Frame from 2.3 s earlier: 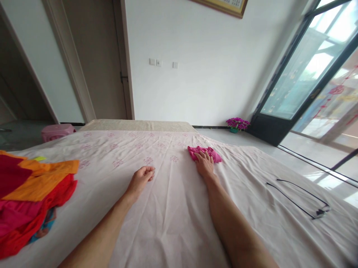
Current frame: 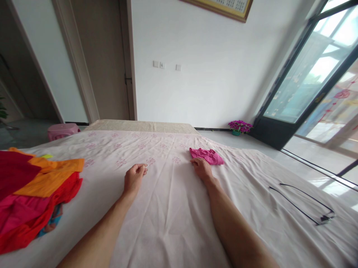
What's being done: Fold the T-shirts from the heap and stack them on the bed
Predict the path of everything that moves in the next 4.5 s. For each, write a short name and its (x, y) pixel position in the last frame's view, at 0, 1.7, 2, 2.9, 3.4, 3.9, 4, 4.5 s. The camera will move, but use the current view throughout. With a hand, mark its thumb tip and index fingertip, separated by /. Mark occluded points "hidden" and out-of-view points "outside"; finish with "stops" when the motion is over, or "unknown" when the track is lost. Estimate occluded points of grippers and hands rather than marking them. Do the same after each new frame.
dark red T-shirt with white lettering: (16, 172) (86, 191) (134, 206) (131, 205) (126, 208) (126, 207) (125, 209) (158, 198)
left hand: (146, 166)/(147, 166) (122, 168)/(125, 165) (117, 180)/(116, 175) (101, 179)/(97, 175) (94, 178)/(90, 174) (88, 177)/(86, 175) (92, 175)/(90, 174) (122, 177)/(121, 173)
right hand: (195, 164)/(191, 161) (195, 164)/(191, 161) (195, 164)/(190, 161) (184, 171)/(187, 164) (182, 178)/(186, 169) (177, 178)/(174, 172) (160, 179)/(157, 166) (189, 165)/(186, 160)

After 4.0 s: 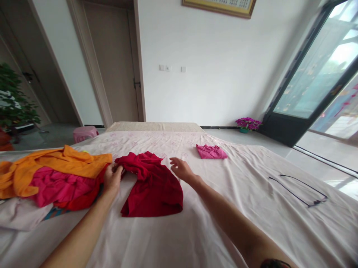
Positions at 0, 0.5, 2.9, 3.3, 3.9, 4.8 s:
dark red T-shirt with white lettering: (151, 185) (173, 179) (152, 171) (150, 174) (154, 173) (158, 170)
left hand: (123, 164)/(121, 164) (145, 165)/(143, 163) (108, 188)/(112, 187) (124, 166)/(123, 165) (129, 153)/(129, 149) (109, 189)/(117, 187)
right hand: (172, 169)/(170, 159) (196, 157)/(193, 154) (191, 161)/(190, 163) (182, 149)/(186, 147) (187, 133)/(187, 131) (207, 178)/(200, 177)

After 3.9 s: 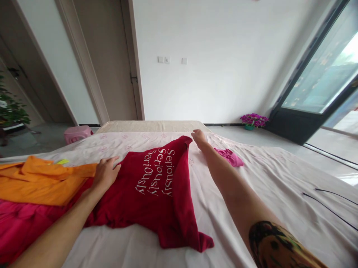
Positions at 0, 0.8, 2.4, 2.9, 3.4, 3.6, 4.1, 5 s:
dark red T-shirt with white lettering: (152, 186) (156, 188) (158, 182) (159, 188) (158, 189) stops
left hand: (118, 164)/(118, 158) (84, 223)/(98, 217) unknown
right hand: (192, 135)/(192, 132) (224, 202)/(214, 200) (218, 184)/(211, 175) (225, 203)/(220, 197) (226, 208)/(218, 198) (227, 205)/(223, 200) (195, 194)/(190, 182) (196, 191)/(197, 175)

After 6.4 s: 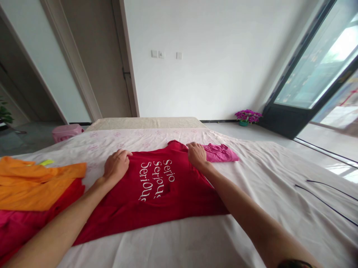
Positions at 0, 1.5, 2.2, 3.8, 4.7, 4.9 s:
dark red T-shirt with white lettering: (155, 188) (154, 189) (151, 193) (152, 195) (148, 195) (146, 195)
left hand: (127, 158)/(131, 156) (116, 158)/(115, 153) (118, 168)/(123, 163) (118, 185)/(118, 187) (177, 195)/(180, 198) (179, 202)/(182, 205)
right hand: (188, 151)/(185, 147) (183, 142)/(179, 140) (180, 169)/(180, 160) (207, 162)/(200, 160) (204, 159)/(199, 160) (205, 155)/(199, 153)

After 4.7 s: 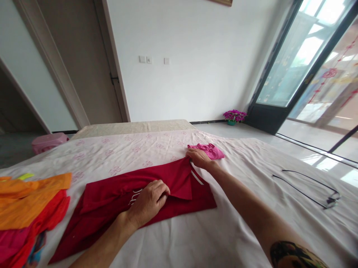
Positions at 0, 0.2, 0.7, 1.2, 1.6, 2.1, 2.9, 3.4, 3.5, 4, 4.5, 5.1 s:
left hand: (165, 194)/(169, 197) (168, 201)/(170, 204) (152, 177)/(157, 179) (94, 202)/(103, 197) (66, 214)/(81, 212) (88, 219)/(87, 219) (95, 207)/(101, 206) (91, 208)/(97, 208) (90, 208)/(96, 207) (89, 208)/(96, 206) (89, 208)/(96, 206) (96, 203)/(93, 209)
right hand: (192, 158)/(188, 160) (193, 155)/(187, 153) (183, 165)/(177, 158) (166, 195)/(163, 179) (166, 206)/(161, 189) (166, 204)/(160, 189) (168, 203)/(169, 201) (171, 196)/(175, 200) (180, 181)/(182, 189) (200, 179)/(202, 182) (198, 183)/(198, 182) (199, 175)/(198, 176)

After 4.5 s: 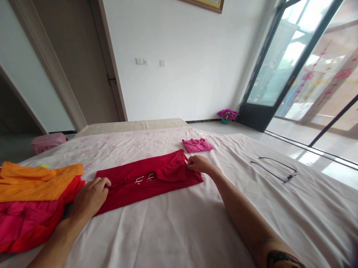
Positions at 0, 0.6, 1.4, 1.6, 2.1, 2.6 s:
left hand: (103, 187)/(108, 187) (110, 182)/(107, 187) (117, 185)/(120, 180) (117, 185)/(120, 179) (119, 185)/(122, 174) (109, 182)/(108, 176)
right hand: (190, 167)/(190, 168) (190, 161)/(190, 163) (178, 178)/(176, 175) (179, 174)/(177, 175) (170, 172)/(167, 163) (168, 184)/(162, 171)

